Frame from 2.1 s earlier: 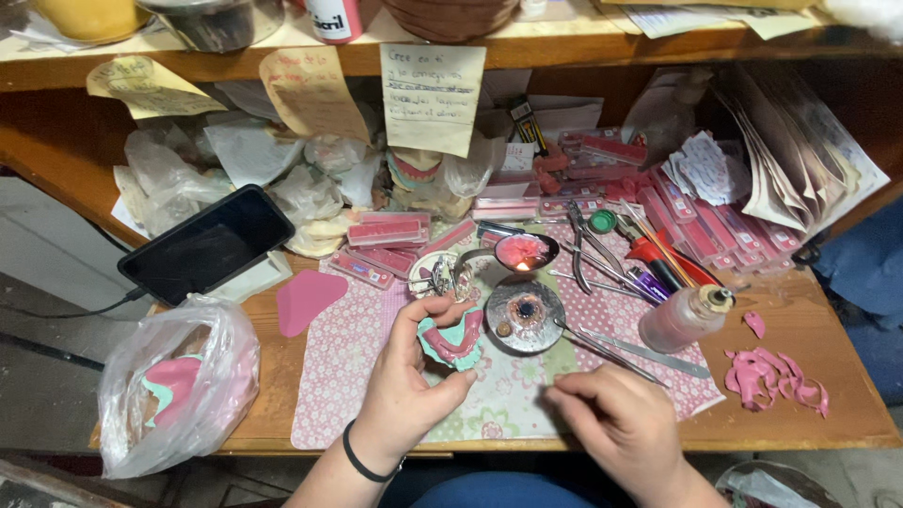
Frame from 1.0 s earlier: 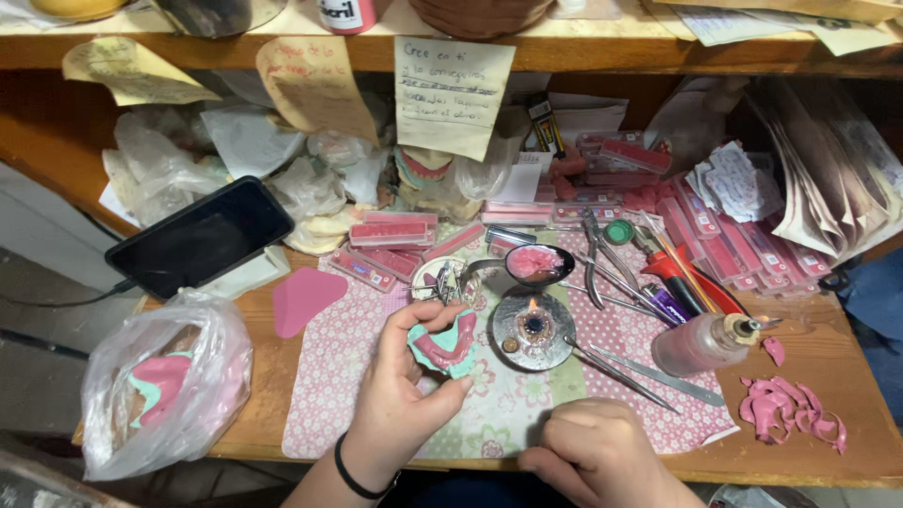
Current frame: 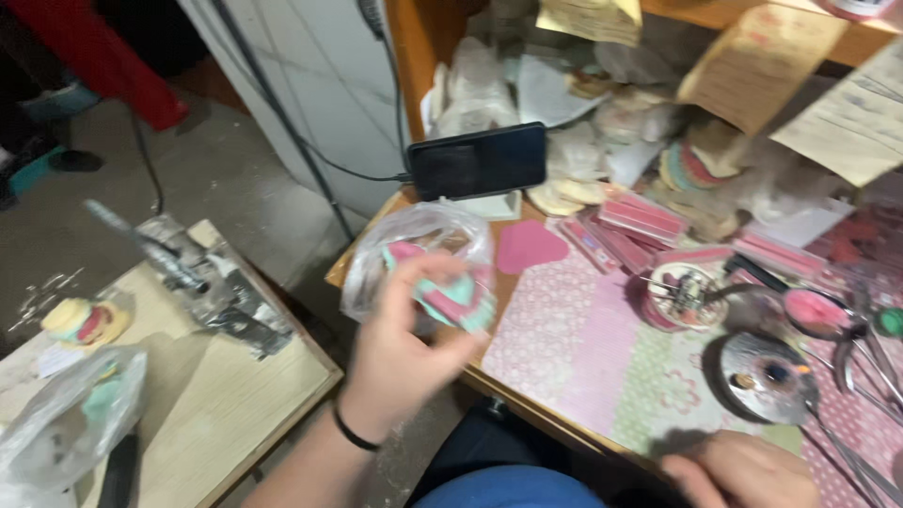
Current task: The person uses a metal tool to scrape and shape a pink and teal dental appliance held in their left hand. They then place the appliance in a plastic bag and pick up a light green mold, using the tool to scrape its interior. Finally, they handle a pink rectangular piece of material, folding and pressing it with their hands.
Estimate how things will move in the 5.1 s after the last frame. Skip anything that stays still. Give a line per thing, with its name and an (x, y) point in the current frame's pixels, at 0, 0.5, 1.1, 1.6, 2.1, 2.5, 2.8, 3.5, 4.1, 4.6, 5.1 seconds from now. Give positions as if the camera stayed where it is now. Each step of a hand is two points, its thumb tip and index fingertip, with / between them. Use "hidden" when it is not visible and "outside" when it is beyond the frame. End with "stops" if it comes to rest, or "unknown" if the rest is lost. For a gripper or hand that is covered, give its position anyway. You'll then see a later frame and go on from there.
teal dental cast with pink wax rim: (451, 301) (439, 267) stops
clear plastic bag with paper slip and casts: (68, 421) (68, 421) (68, 421) (68, 421) (60, 385) (85, 356) (399, 329) (532, 353) (511, 354) (517, 346) (514, 358)
light green dental mold: (104, 395) (104, 395) (104, 395) (104, 395) (83, 395) (114, 407) (437, 390) (535, 343) (512, 357) (520, 349) (546, 320)
left hand: (474, 334)/(457, 269) (458, 294)/(438, 237) (419, 326)/(405, 271) (289, 436)/(274, 416) outside outside (293, 326)/(313, 255) (526, 352)/(539, 328) (496, 349)/(486, 339) (511, 360)/(513, 334) (522, 390)/(517, 289)
right hand: (662, 454)/(678, 465) (489, 308)/(481, 273) (495, 320)/(492, 287) (444, 359)/(470, 345) (440, 386)/(457, 374) (466, 423)/(495, 411) (525, 482)/(568, 468) (570, 401)/(577, 374) (541, 373)/(545, 366) (538, 376)/(535, 333) (582, 345)/(565, 308)

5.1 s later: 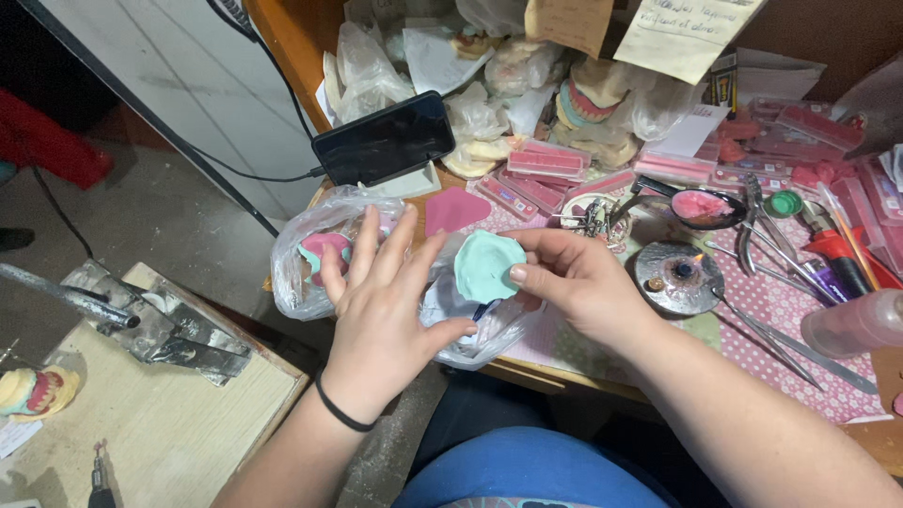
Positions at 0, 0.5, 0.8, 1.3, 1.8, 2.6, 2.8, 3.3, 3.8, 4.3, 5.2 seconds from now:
clear plastic bag with paper slip and casts: (473, 313) (445, 291) stops
light green dental mold: (488, 267) (571, 303) (620, 322) (639, 331) (632, 335) (644, 330) (646, 337) (650, 340) (691, 372) (700, 391) outside
flat metal scalpel: (821, 361) (821, 361) (821, 361) (821, 361) (818, 370) (750, 363) (735, 370) (749, 354) (780, 378) (781, 391) hidden
left hand: (471, 331)/(442, 237) (579, 309)/(578, 265) (655, 331)/(645, 292) (672, 341)/(668, 299) (661, 342)/(647, 311) (660, 361)/(662, 285) (657, 369)/(660, 293) (665, 364)/(665, 291) (705, 418)/(711, 319) (719, 446)/(721, 343) outside
right hand: (510, 274)/(493, 247) (651, 293)/(615, 267) (692, 371)/(689, 356) (845, 373)/(846, 362) (860, 402)/(842, 376) (773, 385)/(750, 356) (760, 376)/(733, 358) (756, 378)/(741, 359) (797, 405)/(757, 384) (760, 476)/(765, 421) outside

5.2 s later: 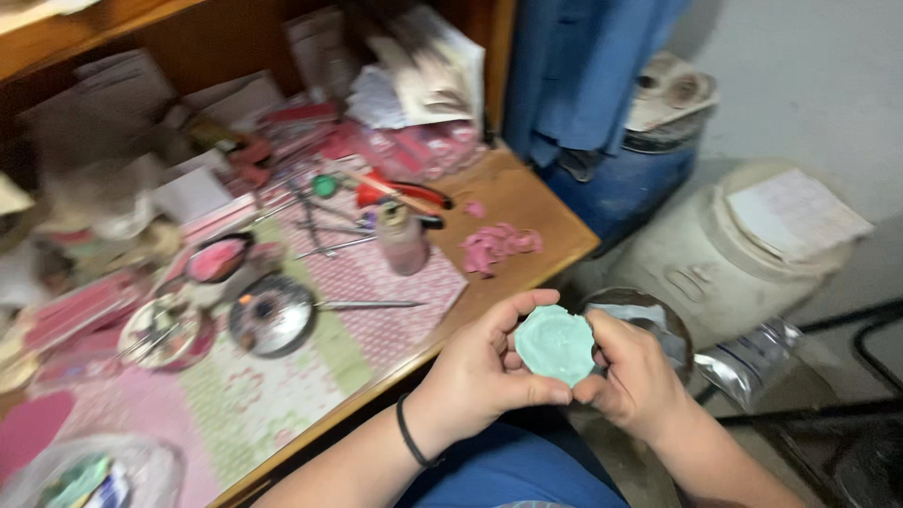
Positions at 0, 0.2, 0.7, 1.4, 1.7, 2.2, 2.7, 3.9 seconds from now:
light green dental mold: (555, 346) (629, 338) (650, 315) (648, 318) (629, 311) (617, 297) (612, 294) (598, 300)
flat metal scalpel: hidden hidden hidden (697, 310) (683, 287) (667, 309) (642, 317) (626, 312)
left hand: (565, 399)/(557, 301) (642, 383)/(630, 302) (676, 357)/(665, 279) (662, 340)/(668, 278) (633, 328)/(634, 288) (625, 346)/(623, 262) (634, 342)/(610, 267) (627, 338)/(585, 280)
right hand: (584, 391)/(598, 361) (663, 378)/(635, 361) (668, 343)/(658, 372) (656, 316)/(663, 319) (695, 295)/(656, 287) (680, 327)/(692, 316) (660, 331)/(664, 330) (634, 322)/(642, 333)

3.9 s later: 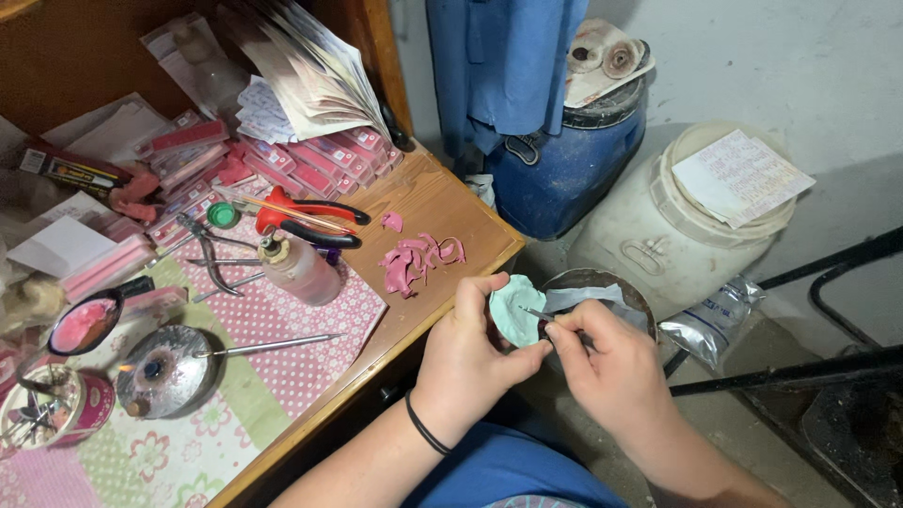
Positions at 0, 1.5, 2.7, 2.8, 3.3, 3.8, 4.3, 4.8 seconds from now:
light green dental mold: (516, 310) (526, 321) (548, 311) (556, 315) (562, 305) (578, 270) (585, 300) (584, 303)
flat metal scalpel: (547, 319) (555, 323) (616, 315) (623, 310) (641, 298) (660, 286) (682, 273) hidden
left hand: (547, 349)/(503, 289) (549, 364)/(523, 300) (557, 311)/(557, 284) (569, 313)/(567, 290) (567, 298)/(566, 284) (579, 269)/(579, 247) (600, 303)/(590, 276) (592, 288)/(600, 282)
right hand: (555, 329)/(565, 339) (570, 326)/(578, 330) (564, 363)/(596, 332) (557, 368)/(603, 331) (566, 345)/(607, 335) (626, 285)/(616, 309) (624, 286)/(604, 292) (589, 366)/(621, 307)

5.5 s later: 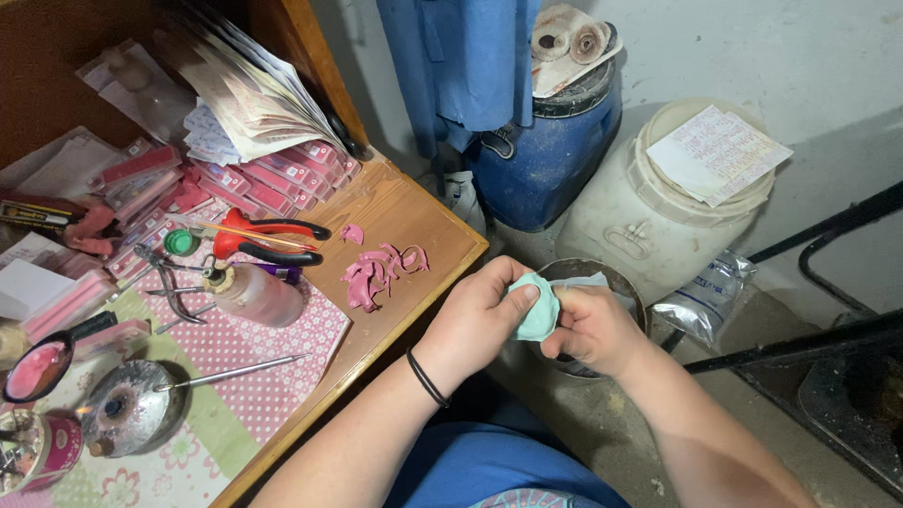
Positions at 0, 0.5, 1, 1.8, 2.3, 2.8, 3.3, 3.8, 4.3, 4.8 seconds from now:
light green dental mold: (533, 306) (533, 324) (528, 323) outside outside stops
flat metal scalpel: hidden hidden hidden (205, 446) (244, 400) stops
left hand: (530, 285)/(531, 288) (540, 307)/(535, 306) (523, 341)/(530, 278) outside outside outside outside outside outside outside
right hand: (535, 351)/(573, 329) (533, 389)/(569, 326) (592, 281)/(574, 288) (182, 476)/(180, 468) outside/(183, 499) outside outside outside outside/(92, 501) (223, 344)/(248, 256)

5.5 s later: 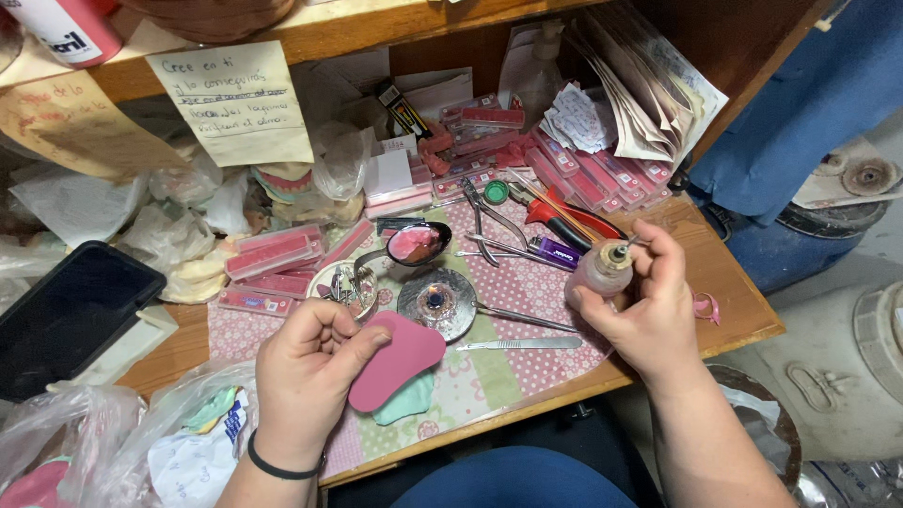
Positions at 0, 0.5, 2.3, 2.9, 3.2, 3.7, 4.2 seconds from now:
flat pink wax sheet: (395, 358) (398, 361) (374, 354) (388, 369) stops
plastic torch bottle with brass nozzle: (600, 275) (597, 267) (592, 274) (592, 274) (592, 274) (659, 281) (622, 269)
left hand: (383, 332)/(353, 341) (386, 334)/(356, 342) (346, 332)/(314, 339) (367, 344)/(339, 350) (370, 338)/(345, 349) (369, 345)/(344, 354) (381, 344)/(357, 352)
right hand: (577, 293)/(636, 227) (574, 289)/(630, 227) (841, 327)/(821, 306) (756, 335)/(766, 347) (669, 315)/(695, 280) (621, 293)/(656, 250) (632, 301)/(699, 263)

